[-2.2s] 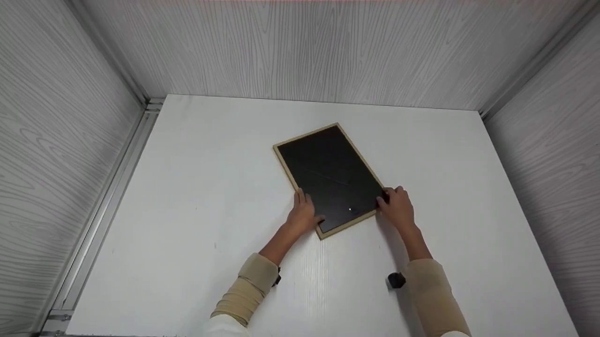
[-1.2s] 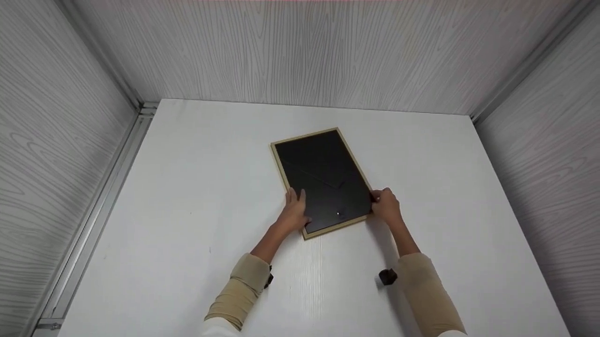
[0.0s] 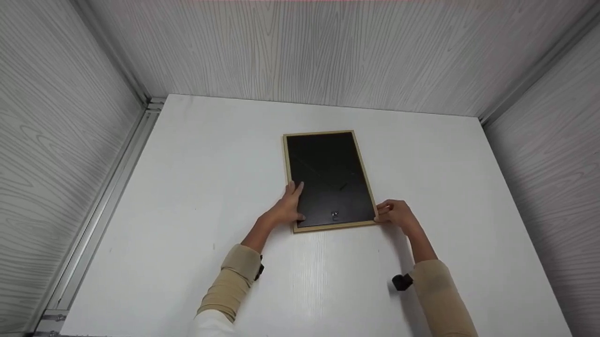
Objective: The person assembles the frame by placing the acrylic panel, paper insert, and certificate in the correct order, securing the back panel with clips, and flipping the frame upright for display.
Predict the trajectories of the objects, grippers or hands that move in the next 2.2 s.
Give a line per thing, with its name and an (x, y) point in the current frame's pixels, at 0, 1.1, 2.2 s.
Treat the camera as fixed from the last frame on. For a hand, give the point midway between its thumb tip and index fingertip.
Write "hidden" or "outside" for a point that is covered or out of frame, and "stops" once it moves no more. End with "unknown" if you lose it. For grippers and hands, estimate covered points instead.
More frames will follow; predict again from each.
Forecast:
right hand: (371, 208) (365, 186) (366, 183)

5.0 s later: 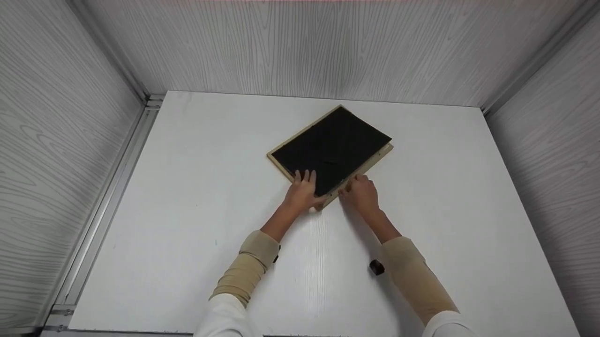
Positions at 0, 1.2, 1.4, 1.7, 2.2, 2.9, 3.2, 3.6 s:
wooden picture frame with black back panel: (330, 154) (330, 153) (330, 153) (329, 153) (328, 153) (332, 159) (330, 160) (331, 166)
left hand: (316, 180) (314, 181) (314, 181) (311, 182) (309, 183) (310, 190) (306, 190) (302, 190)
right hand: (339, 183) (327, 189) (328, 190) (335, 188) (336, 188) (375, 172) (374, 178) (374, 181)

